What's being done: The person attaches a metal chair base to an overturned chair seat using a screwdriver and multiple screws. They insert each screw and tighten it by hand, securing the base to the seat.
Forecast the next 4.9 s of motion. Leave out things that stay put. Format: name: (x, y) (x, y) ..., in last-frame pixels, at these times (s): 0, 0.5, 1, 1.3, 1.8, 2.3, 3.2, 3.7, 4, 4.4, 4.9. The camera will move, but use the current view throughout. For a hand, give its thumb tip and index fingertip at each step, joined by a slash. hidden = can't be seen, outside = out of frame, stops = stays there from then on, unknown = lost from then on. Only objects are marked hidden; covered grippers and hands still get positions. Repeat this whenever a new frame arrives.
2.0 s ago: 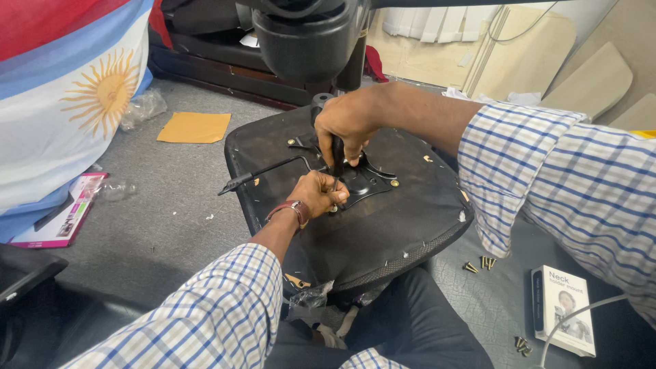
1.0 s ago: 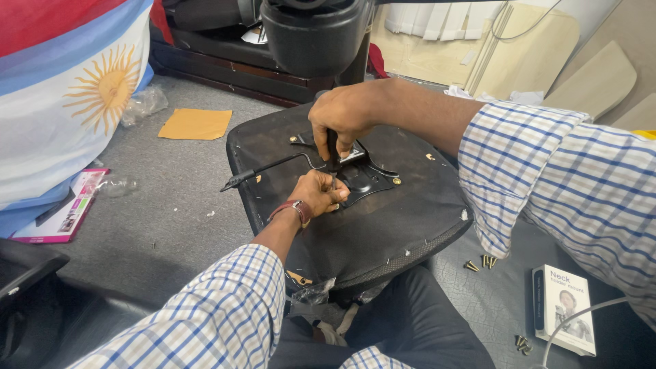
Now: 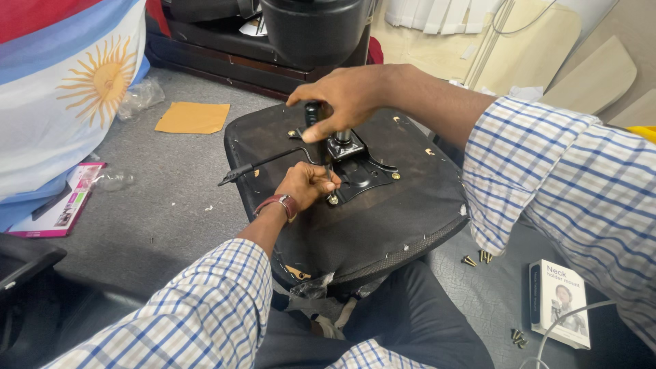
black-handled screwdriver: (321, 144) (330, 143) (331, 147) (343, 149) (326, 150) (333, 137) (325, 159) stops
left hand: (337, 185)/(339, 183) (338, 188)/(330, 191) (336, 184)/(342, 178) (341, 189)/(338, 180) (342, 190)/(340, 184) (336, 186)/(337, 178) (319, 193)/(324, 193) stops
right hand: (303, 142)/(293, 108) (324, 122)/(331, 109) (326, 130)/(314, 114) (317, 122)/(321, 95) (322, 143)/(307, 104) (325, 144)/(333, 102) (331, 211)/(332, 206) (329, 201)/(330, 199) (335, 197)/(326, 192) (324, 209)/(330, 198) (333, 203)/(327, 199)

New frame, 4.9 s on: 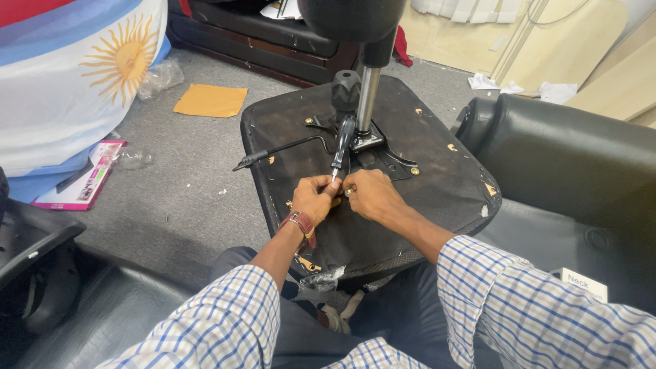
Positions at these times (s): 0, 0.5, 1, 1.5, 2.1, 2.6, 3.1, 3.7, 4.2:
black-handled screwdriver: (343, 147) (347, 145) (345, 145) (345, 145) (346, 154) (356, 151) (388, 152) (457, 154) (511, 161)
brass screw with washer: (348, 192) hidden hidden hidden (357, 190) (372, 190) (394, 187) (457, 189) (507, 194)
left hand: (338, 182)/(341, 182) (340, 182)/(342, 182) (343, 179)/(348, 182) (342, 182)/(348, 183) (346, 183)/(350, 185) (361, 183)/(364, 185) (386, 185)/(386, 185) (449, 193)/(449, 188) (501, 197)/(500, 192)
right hand: (352, 192)/(346, 187) (348, 197)/(352, 195) (350, 198)/(355, 189) (346, 193)/(354, 188) (351, 195)/(352, 188) (373, 195)/(368, 188) (396, 193)/(391, 185) (458, 194)/(455, 187) (503, 200)/(502, 194)

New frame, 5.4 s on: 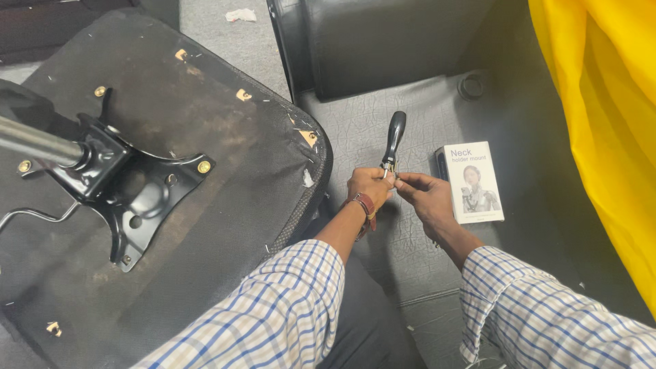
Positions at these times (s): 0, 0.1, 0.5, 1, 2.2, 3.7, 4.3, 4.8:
black-handled screwdriver: (393, 146) (393, 146) (385, 156) (384, 162) (392, 126) (292, 100) (280, 130) (260, 161)
brass screw with washer: (397, 176) (395, 179) (391, 190) (390, 192) (400, 200) stops
black office chair seat with metal base: (133, 190) (133, 190) (133, 190) (133, 190) (133, 190) (133, 190) (134, 222) (114, 233)
left hand: (392, 175)/(390, 174) (391, 176)/(388, 175) (385, 186)/(382, 185) (385, 189)/(382, 190) (391, 162)/(388, 160) (308, 141)/(310, 138) (297, 170)/(305, 173) (278, 204)/(285, 202)
right hand: (398, 183)/(397, 177) (398, 186)/(397, 181) (395, 193)/(394, 191) (392, 199)/(392, 194) (402, 147)/(388, 157) (287, 130)/(295, 129) (266, 170)/(285, 169) (242, 205)/(270, 201)

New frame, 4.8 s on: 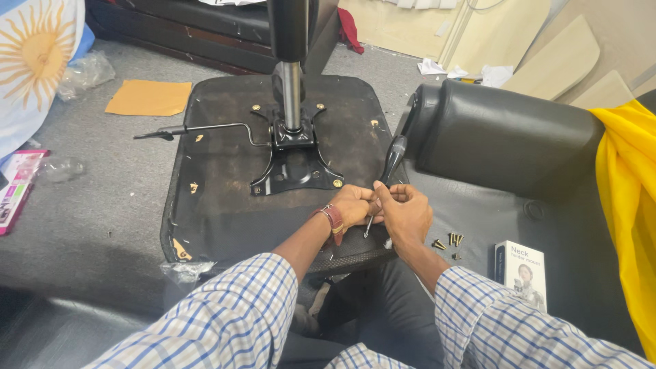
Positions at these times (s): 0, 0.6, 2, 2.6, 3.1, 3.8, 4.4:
black-handled screwdriver: (391, 167) (363, 181) (331, 119) (325, 130) (324, 137) stops
brass screw with washer: (337, 183) (337, 183) (337, 183) (315, 187) stops
black office chair seat with metal base: (291, 171) (278, 173) (274, 167) stops
left hand: (384, 202)/(386, 205) (353, 218)/(355, 222) (322, 168)/(327, 161) (321, 170)/(327, 166) (321, 175)/(324, 168) (317, 179)/(324, 176) (319, 181)/(324, 176)
right hand: (377, 185)/(387, 194) (345, 201)/(362, 199) (318, 138)/(325, 138) (303, 102)/(337, 91) (298, 111)/(345, 125) (306, 137)/(324, 121) (297, 124)/(348, 116)

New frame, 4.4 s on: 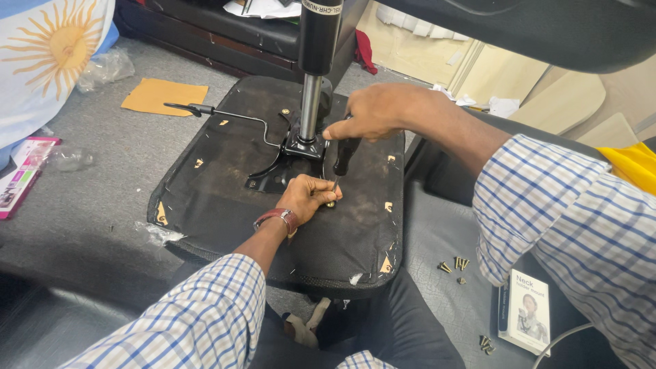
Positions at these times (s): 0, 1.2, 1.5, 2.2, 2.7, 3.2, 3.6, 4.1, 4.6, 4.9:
right hand: (326, 141)/(374, 137) (350, 164)/(335, 149) (325, 162)/(326, 128) (344, 168)/(336, 153) (324, 134)/(382, 138) (352, 161)/(337, 150) (309, 106)/(370, 141) (349, 164)/(341, 150) (335, 174)/(308, 140) (321, 118)/(375, 140)

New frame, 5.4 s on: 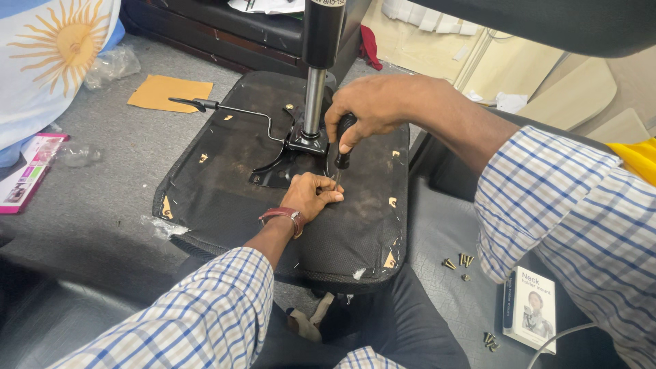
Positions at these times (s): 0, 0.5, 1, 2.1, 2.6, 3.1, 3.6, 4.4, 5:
right hand: (345, 156)/(336, 141) (319, 109)/(350, 109) (330, 144)/(344, 124) (326, 122)/(341, 112) (351, 153)/(330, 139) (312, 117)/(368, 121) (350, 153)/(330, 140) (328, 122)/(345, 113) (374, 140)/(347, 138)

